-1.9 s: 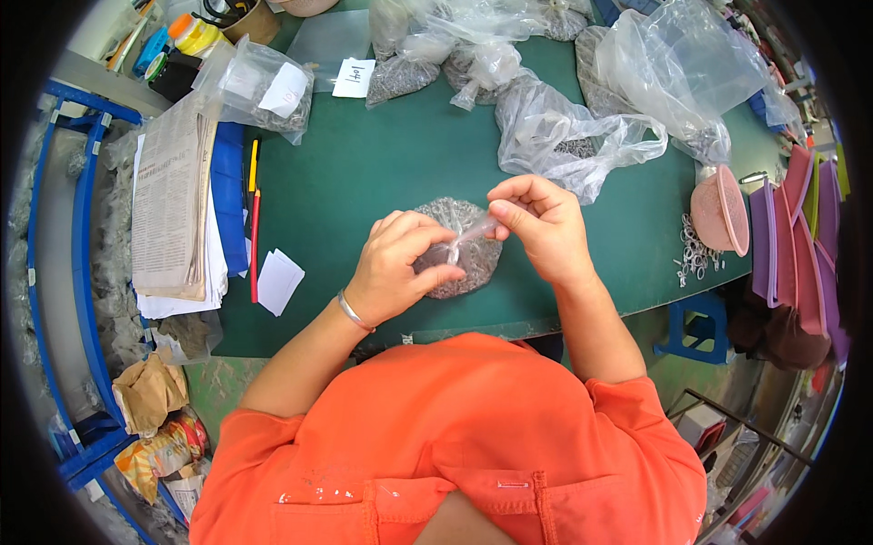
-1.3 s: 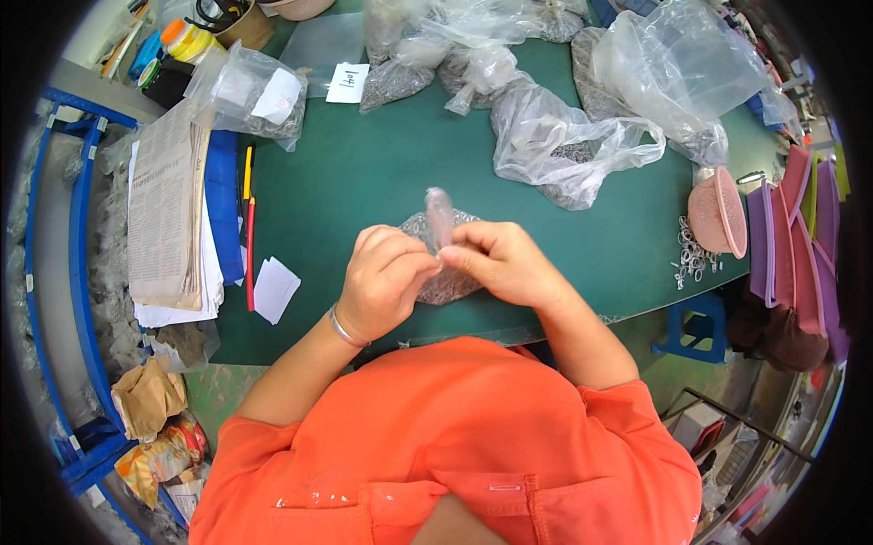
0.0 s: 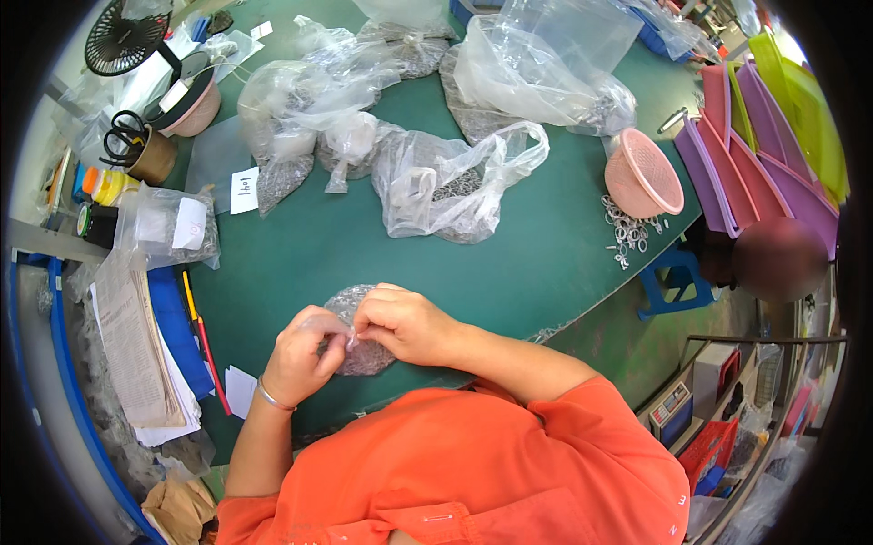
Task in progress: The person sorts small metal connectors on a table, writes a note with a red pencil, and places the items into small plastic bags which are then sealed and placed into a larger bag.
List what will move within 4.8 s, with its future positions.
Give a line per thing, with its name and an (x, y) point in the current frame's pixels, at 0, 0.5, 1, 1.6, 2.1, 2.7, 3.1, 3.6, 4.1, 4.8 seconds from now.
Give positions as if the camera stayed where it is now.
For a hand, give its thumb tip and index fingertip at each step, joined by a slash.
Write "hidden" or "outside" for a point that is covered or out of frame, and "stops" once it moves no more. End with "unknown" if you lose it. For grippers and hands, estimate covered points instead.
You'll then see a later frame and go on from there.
small clear plastic bag of metal connectors: (359, 331) (355, 332) (361, 332) (349, 330) (359, 326) (365, 327) (360, 330) (357, 301) stops
left hand: (340, 336)/(340, 333) (329, 335)/(325, 329) (355, 337)/(354, 330) (278, 306)/(282, 304) (350, 342)/(335, 338) (341, 373)/(317, 344) (327, 357)/(321, 361) (335, 357)/(317, 346) (337, 356)/(325, 365) (319, 351)/(300, 356)
right hand: (364, 334)/(364, 327) (361, 338)/(358, 326) (362, 328)/(363, 324) (377, 323)/(378, 307) (372, 335)/(379, 327) (407, 334)/(398, 289) (406, 308)/(416, 316) (416, 320)/(427, 284) (428, 323)/(429, 308) (428, 348)/(446, 320)

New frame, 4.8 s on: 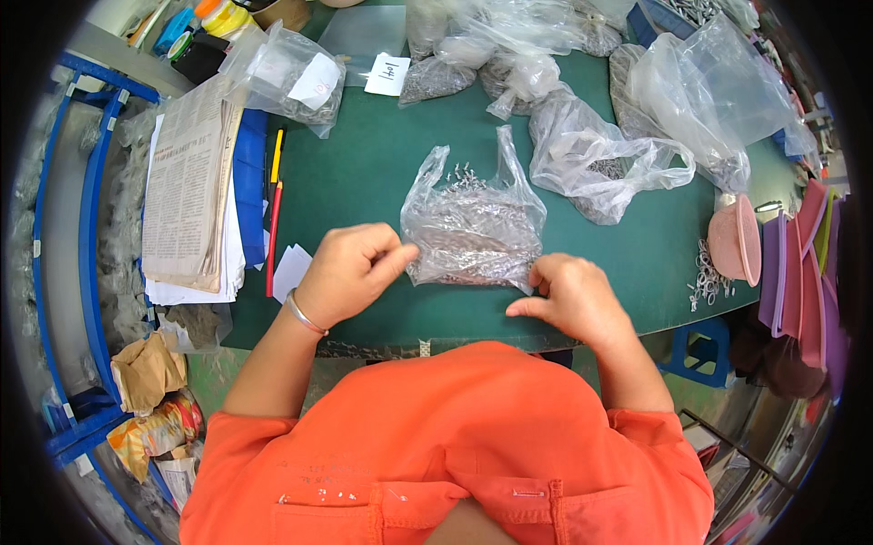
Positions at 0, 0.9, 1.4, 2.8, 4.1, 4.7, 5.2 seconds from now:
small clear plastic bag of metal connectors: (473, 234) (476, 192) (481, 181) (451, 229) (465, 146) (431, 190) (423, 222)
left hand: (414, 263)/(389, 260) (395, 183)/(376, 207) (359, 171)/(351, 194) (419, 241)/(407, 224) (418, 221)/(410, 187) (406, 207)/(409, 197) (304, 180)/(408, 167)
right hand: (517, 302)/(545, 283) (567, 182)/(566, 197) (608, 170)/(608, 183) (538, 193)/(540, 187) (536, 197)/(536, 187) (514, 162)/(499, 106) (423, 160)/(419, 122)

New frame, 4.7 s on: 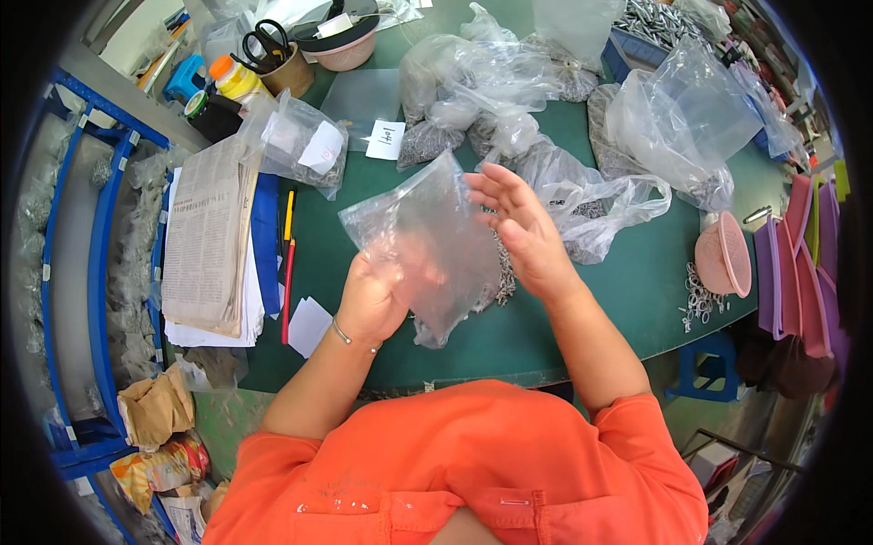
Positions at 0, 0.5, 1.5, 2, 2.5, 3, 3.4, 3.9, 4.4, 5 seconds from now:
small clear plastic bag of metal connectors: (428, 248) (421, 276) (446, 214) (353, 270) (351, 253) (358, 264) (380, 285) (394, 336) (396, 344) (399, 353)
small clear plastic bag of metal connectors: (573, 78) (573, 78) (573, 78) (573, 78) (554, 69) (568, 75) (624, 80) (541, 346) (456, 335) (443, 338)
left hand: (407, 263)/(409, 255) (319, 240)/(408, 228) (449, 224)/(430, 180) (337, 236)/(345, 253) (366, 265)/(362, 241) (344, 235)/(363, 268) (383, 254)/(386, 256) (438, 350)/(425, 293) (432, 350)/(430, 339) (432, 339)/(428, 337)
right hand: (496, 221)/(485, 168) (419, 224)/(415, 189) (437, 212)/(428, 209) (571, 90)/(574, 77) (556, 71)/(566, 69) (577, 52)/(579, 61) (645, 47)/(635, 56) (535, 322)/(534, 324) (436, 358)/(434, 352) (441, 345)/(433, 337)

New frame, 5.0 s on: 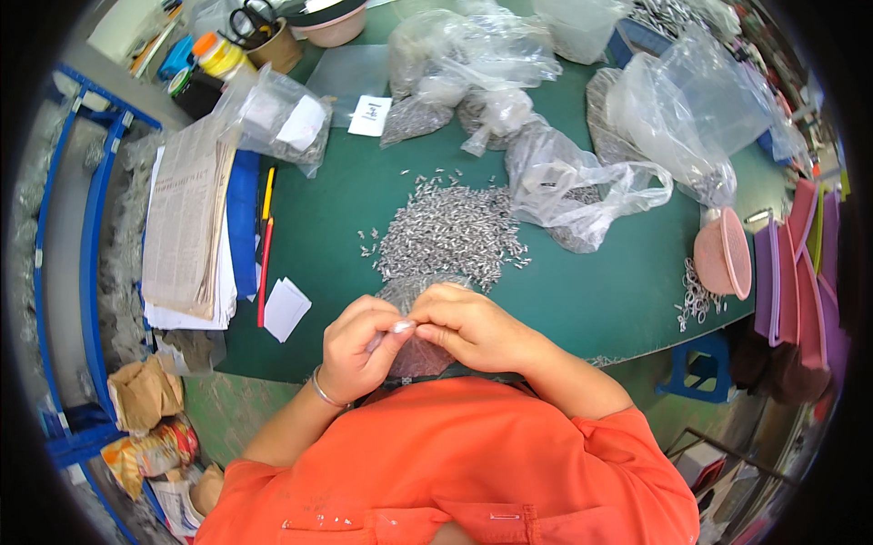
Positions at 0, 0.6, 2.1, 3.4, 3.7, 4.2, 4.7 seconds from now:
small clear plastic bag of metal connectors: (374, 341) (366, 333) (342, 330) (321, 312) (330, 340) (345, 348) (332, 380)
small clear plastic bag of metal connectors: (419, 327) (404, 331) (409, 322) (401, 326) (398, 329) (405, 331) (398, 331)
left hand: (409, 327)/(405, 324) (405, 332)/(395, 329) (385, 331)/(381, 329) (346, 298)/(350, 292) (365, 331)/(370, 322) (372, 345)/(358, 347) (339, 317)/(344, 324)
right hand: (418, 333)/(411, 324) (428, 304)/(426, 308) (447, 252)/(439, 258) (472, 300)/(478, 297) (486, 312)/(481, 312) (476, 319)/(482, 309) (473, 351)/(478, 345)

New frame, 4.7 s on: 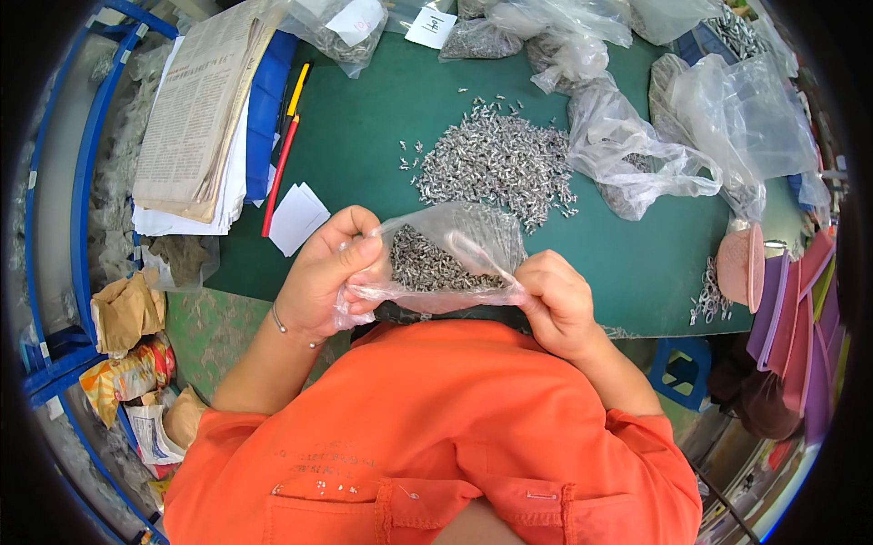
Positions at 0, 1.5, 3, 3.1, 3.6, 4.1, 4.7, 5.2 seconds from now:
small clear plastic bag of metal connectors: (349, 308) hidden (390, 176) (386, 172) (424, 194) (419, 170) (409, 130) (404, 159)
small clear plastic bag of metal connectors: (445, 258) (473, 204) (490, 154) (487, 149) (500, 168) (489, 142) (499, 95) (486, 127)
left hand: (370, 232)/(374, 241) (432, 279)/(424, 278) (419, 116)/(394, 125) (407, 108)/(386, 118) (461, 213)/(462, 152) (428, 99)/(428, 114) (431, 56)/(425, 58) (443, 188)/(444, 157)
right hand: (508, 296)/(516, 289) (538, 252)/(547, 246) (586, 153)/(590, 153) (591, 151)/(594, 151) (556, 156)/(557, 153) (534, 155)/(543, 144) (590, 84)/(583, 84) (555, 149)/(558, 129)

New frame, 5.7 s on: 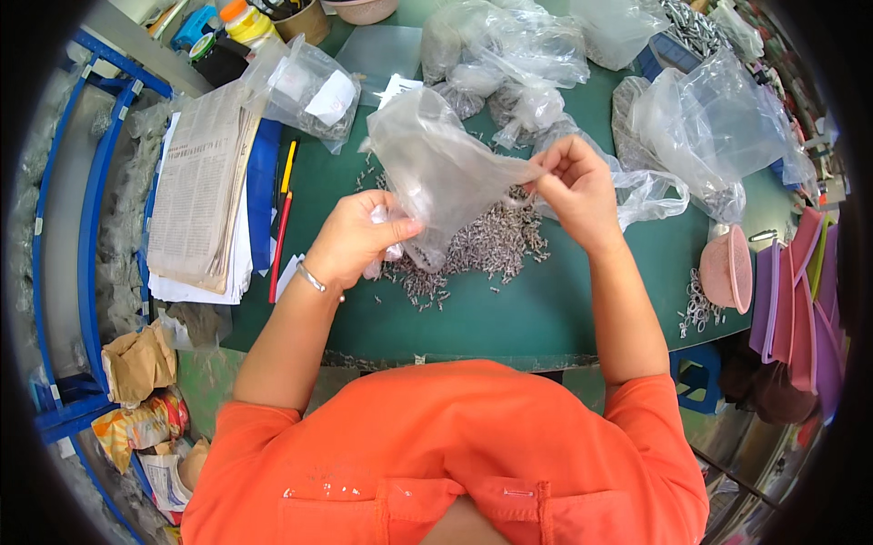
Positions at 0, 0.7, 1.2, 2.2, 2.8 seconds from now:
small clear plastic bag of metal connectors: (385, 245) (429, 256) (436, 252) (383, 251) (389, 223)
small clear plastic bag of metal connectors: (439, 170) (466, 135) (422, 141) (405, 139) (452, 158)
left hand: (413, 216)/(408, 210) (435, 204)/(439, 197) (436, 209)/(437, 205) (383, 182)/(399, 178) (423, 209)/(417, 182)
right hand: (531, 176)/(532, 167) (452, 252)/(454, 231) (465, 217)/(482, 222) (463, 170)/(475, 140) (503, 170)/(492, 190)

